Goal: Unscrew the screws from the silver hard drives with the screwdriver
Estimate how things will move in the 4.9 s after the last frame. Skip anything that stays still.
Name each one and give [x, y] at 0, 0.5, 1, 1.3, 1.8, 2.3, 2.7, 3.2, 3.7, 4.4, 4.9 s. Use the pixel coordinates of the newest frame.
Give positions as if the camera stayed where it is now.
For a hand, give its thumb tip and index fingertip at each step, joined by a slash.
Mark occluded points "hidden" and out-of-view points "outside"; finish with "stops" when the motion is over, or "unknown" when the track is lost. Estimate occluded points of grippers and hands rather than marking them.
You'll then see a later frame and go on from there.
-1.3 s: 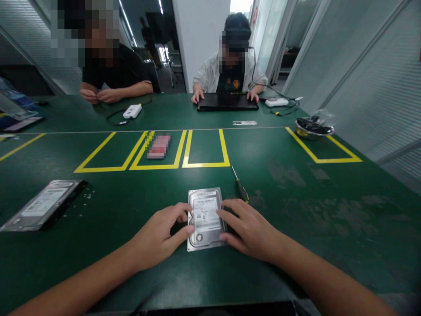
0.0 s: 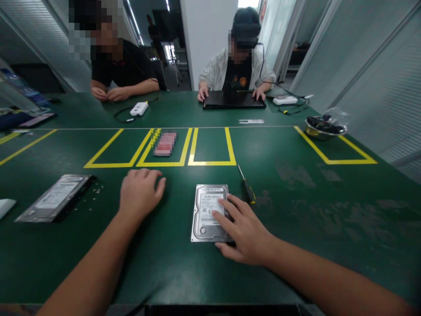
left hand: [165, 181]/[158, 178] [108, 191]/[105, 186] unknown
right hand: [220, 245]/[213, 214] [221, 245]/[213, 214] [221, 245]/[213, 214] [220, 245]/[212, 214] [220, 246]/[213, 215] [220, 246]/[212, 214] [220, 246]/[212, 214] [220, 246]/[213, 215] [217, 255]/[214, 214] [211, 250]/[208, 211] [206, 249]/[204, 212]

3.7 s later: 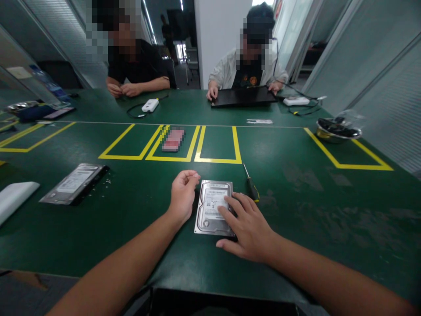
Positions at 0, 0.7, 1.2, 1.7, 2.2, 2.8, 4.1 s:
left hand: [199, 175]/[196, 175] [200, 175]/[200, 176] [202, 177]/[203, 177] [202, 178]/[202, 178] [202, 179]/[202, 181] stops
right hand: [219, 248]/[217, 209] [213, 242]/[212, 206] [208, 241]/[208, 207] stops

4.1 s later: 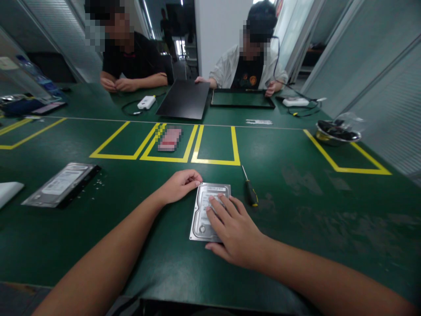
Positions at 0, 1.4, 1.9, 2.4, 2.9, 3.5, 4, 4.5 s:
black and yellow screwdriver: [249, 187] [249, 187] [247, 183] [247, 183] [268, 148] [227, 152] [216, 162] [211, 165]
right hand: [207, 248]/[206, 211] [210, 249]/[208, 214] [247, 188]/[250, 187] [249, 191]/[248, 184] [277, 137]/[273, 136] [232, 131]/[237, 120] [217, 151]/[220, 139] [212, 157]/[214, 145]

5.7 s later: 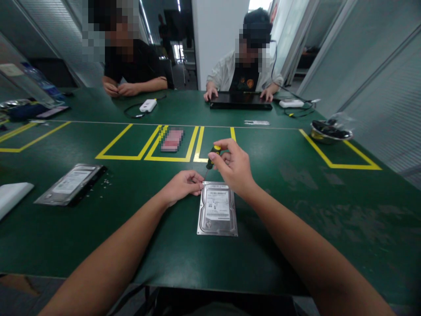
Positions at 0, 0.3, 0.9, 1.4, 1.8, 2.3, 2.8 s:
black and yellow screwdriver: [210, 162] [211, 163] [204, 165] stops
right hand: [210, 155]/[213, 147] [211, 153]/[214, 149] [204, 160]/[198, 151] [205, 153]/[199, 153] [203, 153]/[204, 152] [205, 153]/[195, 153] [205, 147]/[196, 150]

